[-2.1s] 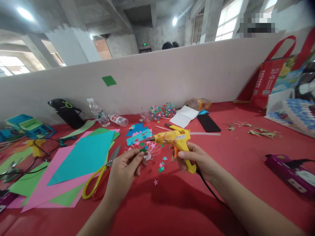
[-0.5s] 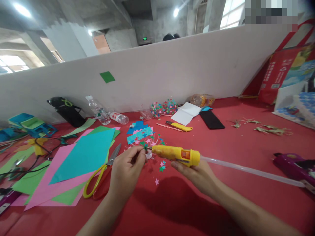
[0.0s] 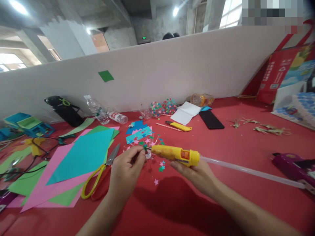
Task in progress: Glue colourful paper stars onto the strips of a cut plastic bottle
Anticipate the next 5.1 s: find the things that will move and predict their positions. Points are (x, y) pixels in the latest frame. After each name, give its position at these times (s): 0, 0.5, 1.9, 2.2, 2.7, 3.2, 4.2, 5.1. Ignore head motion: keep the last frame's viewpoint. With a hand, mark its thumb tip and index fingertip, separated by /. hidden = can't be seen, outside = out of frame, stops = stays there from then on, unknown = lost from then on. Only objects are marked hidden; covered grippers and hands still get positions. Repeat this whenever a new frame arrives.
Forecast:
yellow hot glue gun: (177, 155) (176, 155) (184, 142) stops
dark green paper star: (146, 149) (145, 149) (152, 176) (149, 178) (150, 166) (151, 158) hidden hidden
cut plastic bottle top with star-covered strips: (148, 151) (148, 151) (148, 151) (148, 151) (148, 151) (148, 150) (146, 149) (144, 146)
left hand: (144, 151)/(145, 156) (144, 151)/(145, 156) (151, 178)/(149, 185) (151, 178)/(148, 187) (146, 162)/(150, 157) (150, 162)/(152, 155) (149, 160)/(153, 157) (147, 158)/(152, 155)
right hand: (169, 163)/(163, 158) (169, 162)/(162, 157) (179, 147)/(182, 150) (153, 180)/(154, 180) (157, 159)/(160, 162) (158, 157)/(159, 163) (159, 155)/(158, 158) (158, 153)/(158, 158)

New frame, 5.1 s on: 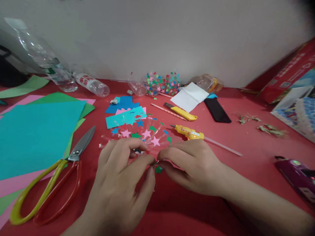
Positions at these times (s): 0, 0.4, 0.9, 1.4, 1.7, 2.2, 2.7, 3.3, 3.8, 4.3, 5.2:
dark green paper star: hidden (142, 172) (130, 159) (130, 159) (130, 159) (130, 159) hidden hidden hidden (134, 142) (125, 136)
cut plastic bottle top with star-covered strips: (138, 139) (140, 139) (148, 136) (148, 136) (148, 136) (148, 136) (148, 136) (142, 138) (143, 136) (154, 140) (159, 141)
left hand: (146, 164)/(154, 160) (148, 161)/(154, 159) (148, 157)/(152, 156) (146, 152)/(147, 153) (145, 151)/(144, 152) (141, 154)/(141, 160) (142, 159)/(143, 165) (125, 144)/(125, 149) (124, 153)/(124, 162) (109, 156)/(122, 152) (110, 147)/(113, 139)
right hand: (165, 159)/(162, 164) (164, 159)/(162, 161) (166, 157)/(163, 159) (166, 158)/(162, 158) (167, 154)/(165, 156) (170, 149)/(166, 150) (175, 122)/(168, 122) (145, 151)/(147, 148) (143, 141)/(141, 135) (158, 146)/(158, 142) (164, 147)/(167, 142)

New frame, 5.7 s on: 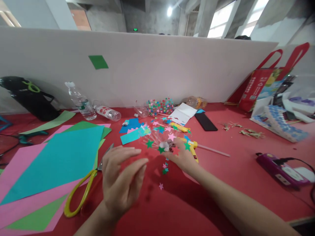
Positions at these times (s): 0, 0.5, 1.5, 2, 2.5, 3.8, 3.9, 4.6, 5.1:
dark green paper star: (161, 149) (172, 140) (173, 138) (176, 140) (177, 141) hidden hidden (170, 148) (169, 147)
cut plastic bottle top with star-covered strips: (165, 140) (163, 141) (138, 143) (137, 147) (139, 147) (156, 145) (156, 145) (153, 144) (154, 144)
left hand: (140, 165)/(146, 161) (136, 152)/(135, 164) (137, 148)/(135, 146) (137, 153)/(132, 150) (140, 155)/(136, 146) (158, 156)/(155, 152) (159, 156)/(156, 151) (154, 155)/(149, 155) (156, 156)/(151, 155)
right hand: (163, 152)/(167, 149) (159, 153)/(162, 150) (181, 146)/(178, 148) (183, 145)/(181, 143) (179, 145)/(178, 139) (174, 145)/(174, 142) (174, 146)/(174, 143) (175, 151)/(175, 141) (173, 150)/(172, 144)

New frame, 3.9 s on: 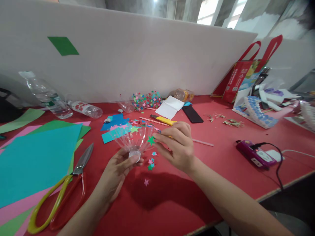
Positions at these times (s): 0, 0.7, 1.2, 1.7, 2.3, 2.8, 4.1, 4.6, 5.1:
left hand: (140, 154)/(138, 149) (134, 154)/(130, 153) (137, 155)/(132, 153) (138, 157)/(132, 155) (133, 156)/(129, 152) (132, 156)/(125, 151) unknown
right hand: (155, 142)/(154, 140) (156, 148)/(154, 138) (153, 147)/(150, 141) (154, 147)/(150, 145) (155, 150)/(152, 140) (152, 150)/(146, 147) (152, 145)/(149, 141) (138, 165)/(133, 141) (140, 143)/(139, 139)

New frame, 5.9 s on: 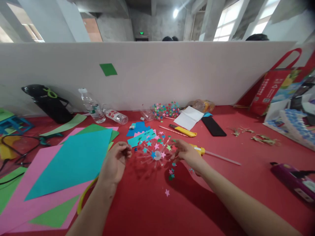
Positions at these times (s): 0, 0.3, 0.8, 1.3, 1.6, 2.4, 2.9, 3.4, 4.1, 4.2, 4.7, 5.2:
left hand: (128, 146)/(126, 148) (127, 145)/(128, 147) (152, 172)/(164, 161) (160, 191)/(180, 185) (152, 179)/(152, 184) (138, 157)/(137, 165) (141, 159)/(141, 166) (146, 170)/(150, 169) (163, 178)/(164, 192) (164, 180)/(163, 193) (167, 181)/(168, 189) (160, 175)/(162, 183)
right hand: (178, 155)/(171, 141) (178, 145)/(177, 140) (169, 164)/(165, 165) (186, 180)/(187, 191) (202, 169)/(206, 179) (162, 120)/(163, 117) (160, 125)/(162, 121) (165, 123)/(160, 124) (169, 181)/(164, 183) (170, 181)/(165, 181) (170, 176)/(174, 179) (186, 150)/(193, 158)

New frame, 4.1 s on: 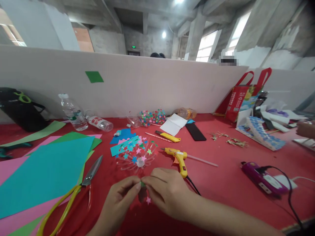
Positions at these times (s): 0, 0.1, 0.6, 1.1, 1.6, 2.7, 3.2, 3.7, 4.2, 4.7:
yellow hot glue gun: (177, 156) (177, 156) (177, 156) (177, 156) (177, 155) (160, 180) (160, 182) (161, 181) (160, 181) (166, 176)
light green paper star: (142, 184) (145, 186) (148, 185) (143, 180) (118, 160) (126, 167) (127, 167) (127, 167) (127, 168) (124, 168)
left hand: (142, 183)/(143, 198) (144, 186)/(143, 200) (147, 187)/(148, 196) (140, 181)/(141, 190) (114, 162)/(116, 165) (122, 171)/(124, 177) (122, 171)/(126, 176) (122, 171)/(126, 176) (123, 171)/(126, 176) (119, 171)/(122, 175)
right hand: (148, 186)/(143, 189) (149, 186)/(145, 186) (150, 182)/(154, 184) (169, 155)/(176, 163) (179, 155)/(185, 162) (147, 190)/(159, 191) (147, 192)/(157, 194) (147, 191)/(157, 194) (147, 190)/(156, 194) (157, 181)/(161, 182)

